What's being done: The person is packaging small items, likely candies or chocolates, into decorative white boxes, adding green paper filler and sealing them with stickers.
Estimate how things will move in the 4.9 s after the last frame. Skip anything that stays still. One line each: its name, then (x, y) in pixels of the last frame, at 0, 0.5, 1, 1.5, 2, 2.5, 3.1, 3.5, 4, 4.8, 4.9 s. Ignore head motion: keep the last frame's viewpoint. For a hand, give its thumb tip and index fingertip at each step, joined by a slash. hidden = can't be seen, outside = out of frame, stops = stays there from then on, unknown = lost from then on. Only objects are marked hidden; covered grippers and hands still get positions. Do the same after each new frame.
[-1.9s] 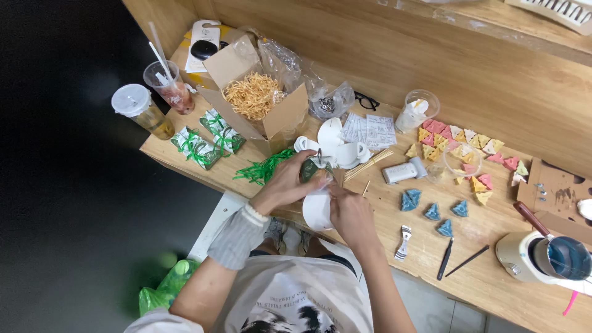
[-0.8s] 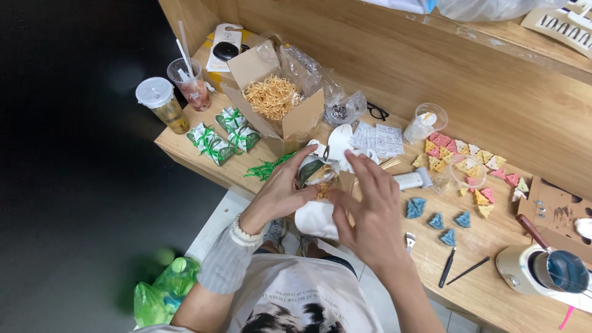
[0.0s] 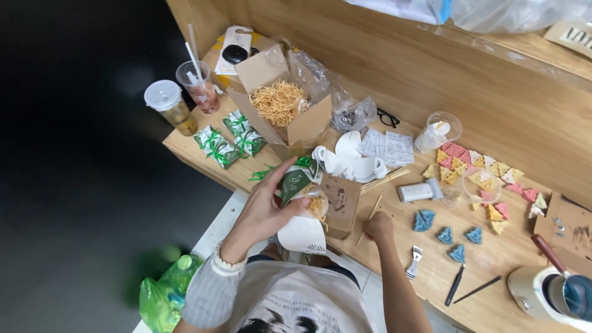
green and white paper gift box: (302, 203) (314, 197) (302, 198) (311, 192) (308, 188) (305, 192) (305, 194) (305, 194) (305, 188) (308, 188) (313, 191)
wooden skewer: (370, 218) hidden (314, 274) (316, 281) hidden (310, 291) (336, 290) (309, 297) (292, 285) hidden (293, 293)
left hand: (306, 201)/(295, 157) (306, 197)/(306, 152) (303, 203)/(298, 153) (317, 197)/(308, 154) (309, 192)/(300, 146) (305, 177)/(301, 151) (304, 174)/(294, 148) (310, 186)/(294, 157) (304, 181)/(294, 161) (304, 189)/(287, 148) (311, 195)/(295, 153)
right hand: (367, 226)/(370, 232) (389, 224)/(386, 223) (345, 215)/(340, 205) (345, 197)/(342, 184) (364, 199)/(359, 191) (330, 216)/(326, 203) (345, 213)/(339, 201) (353, 208)/(352, 199) (340, 204)/(339, 196) (350, 213)/(347, 205) (343, 212)/(338, 203)

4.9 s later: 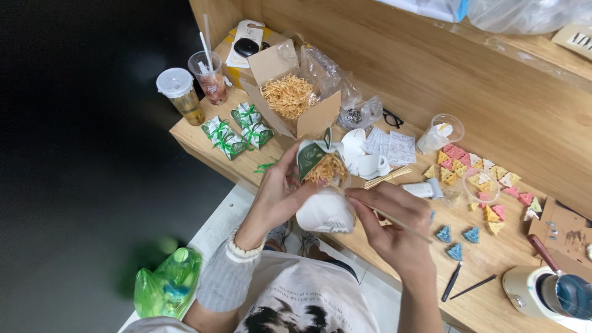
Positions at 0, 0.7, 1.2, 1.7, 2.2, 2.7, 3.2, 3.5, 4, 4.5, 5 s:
green and white paper gift box: (322, 181) (320, 181) (322, 182) (319, 182) (316, 180) (318, 185) (316, 180) (310, 176) (319, 185) stops
wooden skewer: (382, 214) (386, 203) (370, 203) (392, 224) (393, 203) (364, 221) (362, 218) (392, 215) (408, 204) (443, 192) (380, 206)
left hand: (320, 185)/(307, 143) (310, 185)/(307, 137) (312, 188)/(310, 137) (306, 185)/(307, 137) (304, 185)/(301, 137) (322, 179)/(313, 143) (315, 186)/(308, 138) (307, 180)/(295, 134) (314, 191)/(311, 141) (321, 192)/(317, 145) (315, 192)/(312, 147)
right hand: (354, 200)/(351, 190) (354, 201)/(351, 196) (346, 201)/(343, 193) (358, 206)/(356, 198) (370, 195)/(371, 186) (337, 199)/(335, 185) (347, 197)/(342, 179) (365, 210)/(360, 196) (376, 198)/(374, 195) (392, 190)/(389, 186) (374, 208)/(376, 215)

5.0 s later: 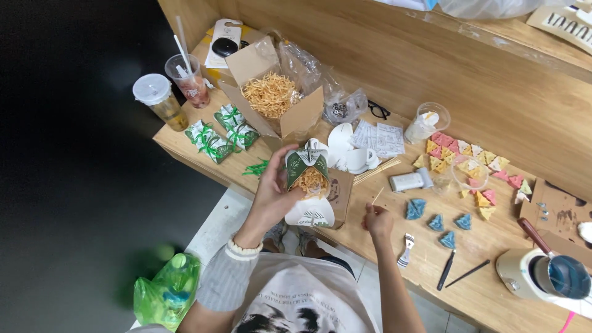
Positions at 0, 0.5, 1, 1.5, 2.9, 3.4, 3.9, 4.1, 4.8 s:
green and white paper gift box: (308, 185) (317, 169) (316, 182) (319, 183) (341, 179) stops
left hand: (305, 192)/(298, 147) (306, 177)/(291, 147) (301, 182)/(313, 159) (303, 171)/(307, 159) (277, 168)/(281, 172) (282, 169)/(285, 174) (279, 170)/(283, 176) (277, 171)/(281, 175) (377, 220)/(380, 182)
right hand: (369, 203)/(372, 210) (308, 203)/(366, 159) (312, 204)/(337, 159) (322, 192)/(322, 178) unknown

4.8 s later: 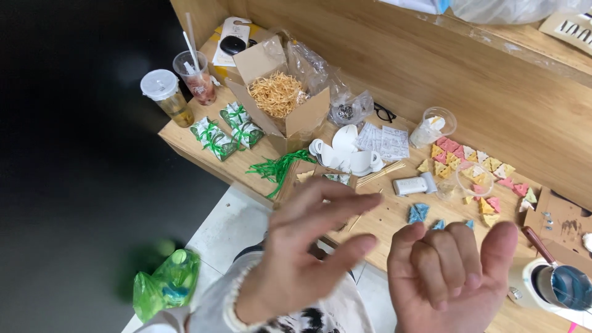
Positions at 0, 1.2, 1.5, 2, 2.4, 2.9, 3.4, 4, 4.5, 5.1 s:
green ribbon: hidden hidden hidden hidden hidden (276, 160) (308, 116) (352, 212) (348, 183) (335, 179)
left hand: (367, 235)/(370, 197) (361, 223)/(367, 198) (360, 224)/(356, 203) (228, 188)/(225, 189) (260, 178)/(260, 167) (274, 160)/(275, 160) (298, 116)/(302, 111) (348, 205)/(349, 192) (328, 188)/(324, 187) (328, 184)/(328, 179)
right hand: (513, 228)/(472, 291) (371, 261)/(376, 297) (373, 260)/(380, 299) (462, 265)/(412, 263) (421, 223)/(392, 238) (385, 203)/(372, 218) (313, 125)/(311, 121) (343, 198)/(340, 183) (361, 187)/(358, 186) (335, 186)/(332, 183)

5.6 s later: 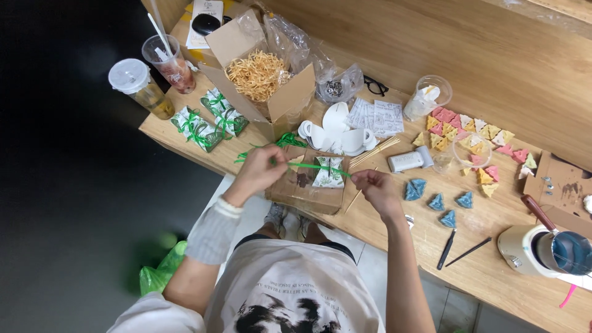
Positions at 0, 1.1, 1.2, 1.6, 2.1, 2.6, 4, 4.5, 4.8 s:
green ribbon: (320, 167) (333, 199) (333, 195) (333, 182) (329, 183) (334, 180) (338, 200) stops
left hand: (285, 167)/(282, 167) (330, 190)/(328, 193) (329, 188)/(325, 191) (329, 180)/(328, 193) (318, 178)/(318, 183) (304, 180)/(301, 182) (340, 243)/(345, 240) (349, 264)/(352, 259) (347, 265)/(351, 264)
right hand: (355, 181)/(352, 179) (334, 201)/(329, 199) (335, 203)/(331, 198) (333, 189)/(336, 186) (339, 192)/(341, 188) (359, 191)/(360, 191) (356, 250)/(363, 240) (355, 262)/(369, 259) (355, 265)/(369, 264)

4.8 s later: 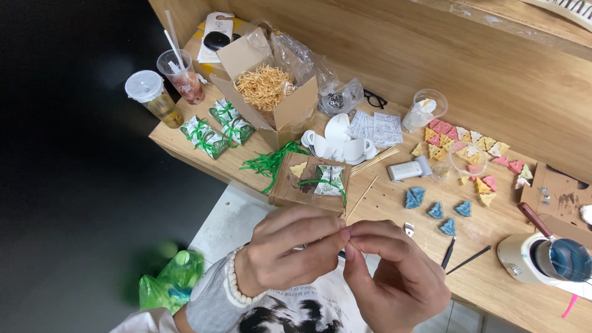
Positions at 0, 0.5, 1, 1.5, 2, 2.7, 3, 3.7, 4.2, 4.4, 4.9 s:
left hand: (338, 241)/(341, 234) (341, 244)/(343, 237) (319, 180)/(321, 171) (322, 187)/(320, 184) (313, 189)/(311, 188) (318, 189)/(316, 191) (329, 194)/(328, 195) (329, 189)/(334, 185) (334, 190)/(331, 190) (333, 185)/(330, 190) (334, 183)/(328, 186)
right hand: (346, 242)/(358, 238) (348, 238)/(360, 237) (341, 192)/(349, 182) (333, 186)/(336, 183) (338, 183)/(342, 181) (337, 183)/(341, 180) (339, 184)/(340, 184) (342, 190)/(338, 185) (338, 183)/(337, 179) (337, 185)/(334, 183) (338, 185)/(340, 184)

